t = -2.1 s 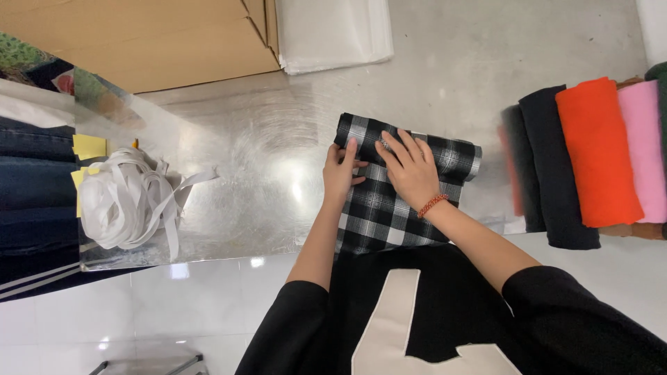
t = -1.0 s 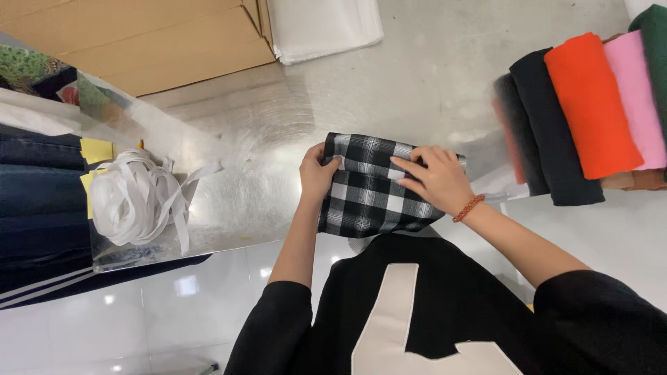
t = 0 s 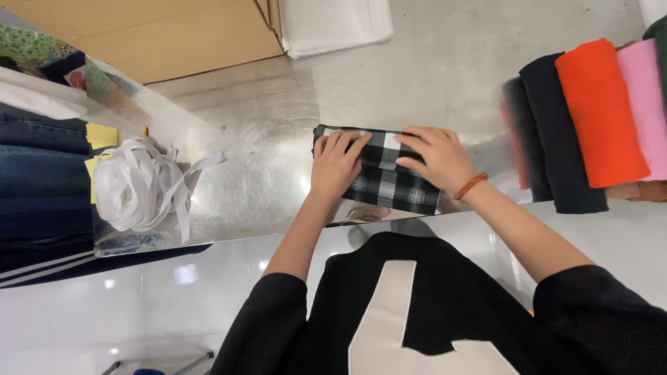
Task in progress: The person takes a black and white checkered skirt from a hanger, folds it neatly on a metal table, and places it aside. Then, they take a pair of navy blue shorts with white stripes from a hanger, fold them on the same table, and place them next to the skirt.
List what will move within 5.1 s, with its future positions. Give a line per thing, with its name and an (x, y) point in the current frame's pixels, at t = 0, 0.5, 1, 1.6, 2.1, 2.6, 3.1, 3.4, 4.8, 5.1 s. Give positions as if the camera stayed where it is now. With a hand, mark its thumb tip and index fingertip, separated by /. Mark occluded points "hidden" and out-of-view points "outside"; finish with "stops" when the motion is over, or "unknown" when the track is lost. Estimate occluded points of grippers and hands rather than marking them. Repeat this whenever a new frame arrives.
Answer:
black and white checkered skirt: (384, 167) (375, 146) (353, 148) (203, 166) (192, 164) (187, 184) (165, 202) stops
navy shorts with white stripes: (52, 269) (52, 269) (52, 269) (52, 269) (52, 269) (52, 269) (52, 269) (52, 269) (80, 291) (110, 286)
left hand: (356, 157)/(366, 137) (356, 171)/(351, 124) (355, 194)/(347, 160) (205, 214)/(183, 186) (206, 209)/(182, 185) (164, 247)/(135, 241) outside outside outside outside
right hand: (398, 162)/(399, 135) (414, 142)/(395, 123) (380, 148)/(364, 115) (307, 178)/(300, 155) (305, 179)/(298, 157) (222, 212)/(213, 199) outside outside unknown

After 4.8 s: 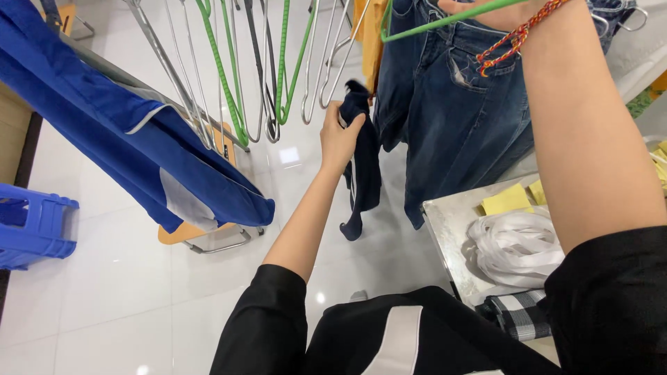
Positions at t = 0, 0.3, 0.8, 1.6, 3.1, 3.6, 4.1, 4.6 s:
navy shorts with white stripes: (360, 161) (370, 189) (417, 248) outside outside outside outside outside
left hand: (361, 115)/(350, 109) (387, 132)/(380, 130) (424, 223)/(425, 203) outside outside outside outside outside

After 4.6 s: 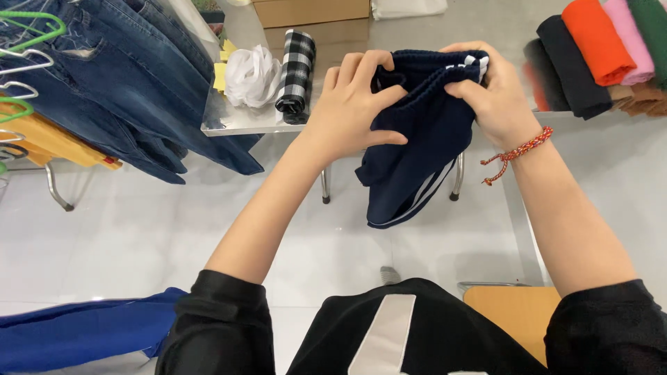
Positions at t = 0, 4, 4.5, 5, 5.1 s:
navy shorts with white stripes: (422, 135) (527, 62) outside (489, 7) (486, 14)
left hand: (401, 137)/(397, 95) (434, 72)/(428, 78) (426, 21)/(425, 28) (450, 6)/(441, 16) (448, 15)/(438, 23)

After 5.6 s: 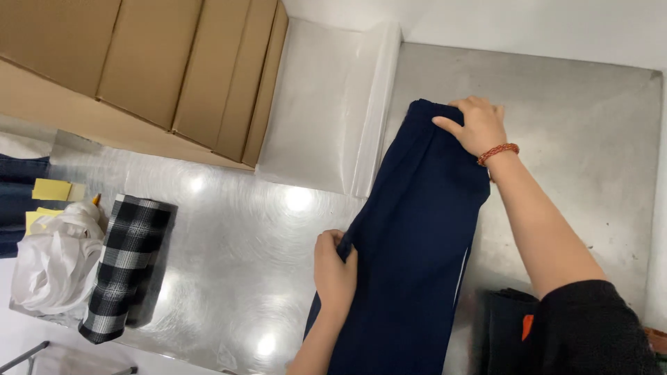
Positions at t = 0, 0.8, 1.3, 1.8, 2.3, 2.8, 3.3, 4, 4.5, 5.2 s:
navy shorts with white stripes: (406, 240) (406, 263) (403, 256) (404, 257) (408, 283) (414, 291) (403, 292) (404, 295) (401, 316) (385, 324)
left hand: (350, 249)/(343, 240) (429, 322)/(422, 273) (433, 320)/(419, 263) (434, 322)/(426, 267) (414, 269)/(397, 241) (395, 200)/(383, 189) (383, 221)/(374, 212) (356, 255)/(358, 245) (371, 227)/(362, 233) (354, 274)/(349, 264)
right hand: (435, 118)/(451, 109) (428, 158)/(440, 136) (436, 150)/(436, 136) (423, 167)/(433, 149) (438, 209)/(417, 190) (435, 228)/(429, 204) (440, 229)/(446, 199) (419, 225)/(437, 201) (433, 260)/(410, 239) (423, 292)/(431, 245)

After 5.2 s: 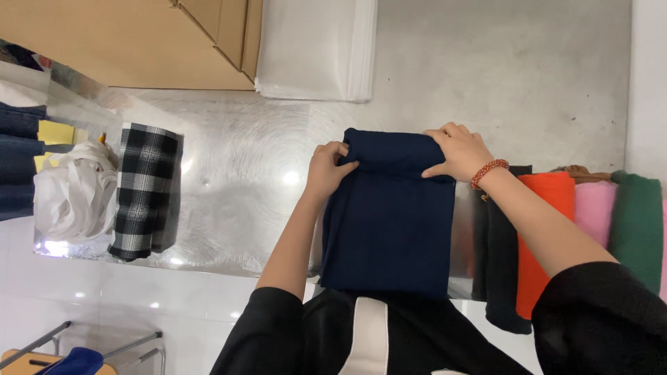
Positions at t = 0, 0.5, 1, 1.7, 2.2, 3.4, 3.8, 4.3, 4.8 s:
navy shorts with white stripes: (391, 208) (389, 215) (382, 233) (385, 242) (373, 229) (366, 224) (365, 231) stops
left hand: (358, 166)/(352, 157) (325, 204)/(330, 187) (335, 186)/(335, 203) (345, 218)/(334, 213) (332, 192)/(325, 175) (326, 198)/(329, 193) (333, 200)/(339, 159) (330, 193)/(338, 179) (340, 199)/(343, 175)
right hand: (423, 175)/(426, 134) (423, 176)/(424, 138) (425, 188)/(419, 166) (407, 224)/(412, 183) (396, 193)/(394, 163) (383, 195)/(384, 157) (390, 205)/(380, 174) (381, 207)/(378, 174) (374, 212)/(368, 183)

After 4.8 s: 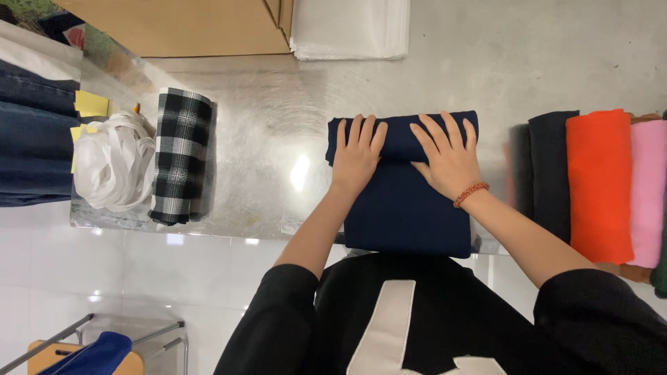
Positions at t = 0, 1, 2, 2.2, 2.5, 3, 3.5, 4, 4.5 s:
navy shorts with white stripes: (404, 179) (403, 170) (400, 186) (394, 178) (396, 180) (395, 181) (395, 195) (398, 176) (401, 188)
left hand: (379, 152)/(384, 121) (366, 122)/(375, 107) (368, 146)/(379, 127) (377, 158)/(376, 106) (375, 153)/(379, 120) (380, 176)/(378, 125) (371, 171)/(379, 155) (374, 162)/(380, 114) (375, 172)/(380, 148)
right hand: (417, 158)/(413, 124) (400, 146)/(401, 103) (412, 163)/(407, 121) (407, 145)/(397, 108) (393, 159)/(398, 118) (397, 167)/(400, 127) (418, 191)/(406, 148) (420, 148)/(404, 117) (406, 173)/(405, 124)

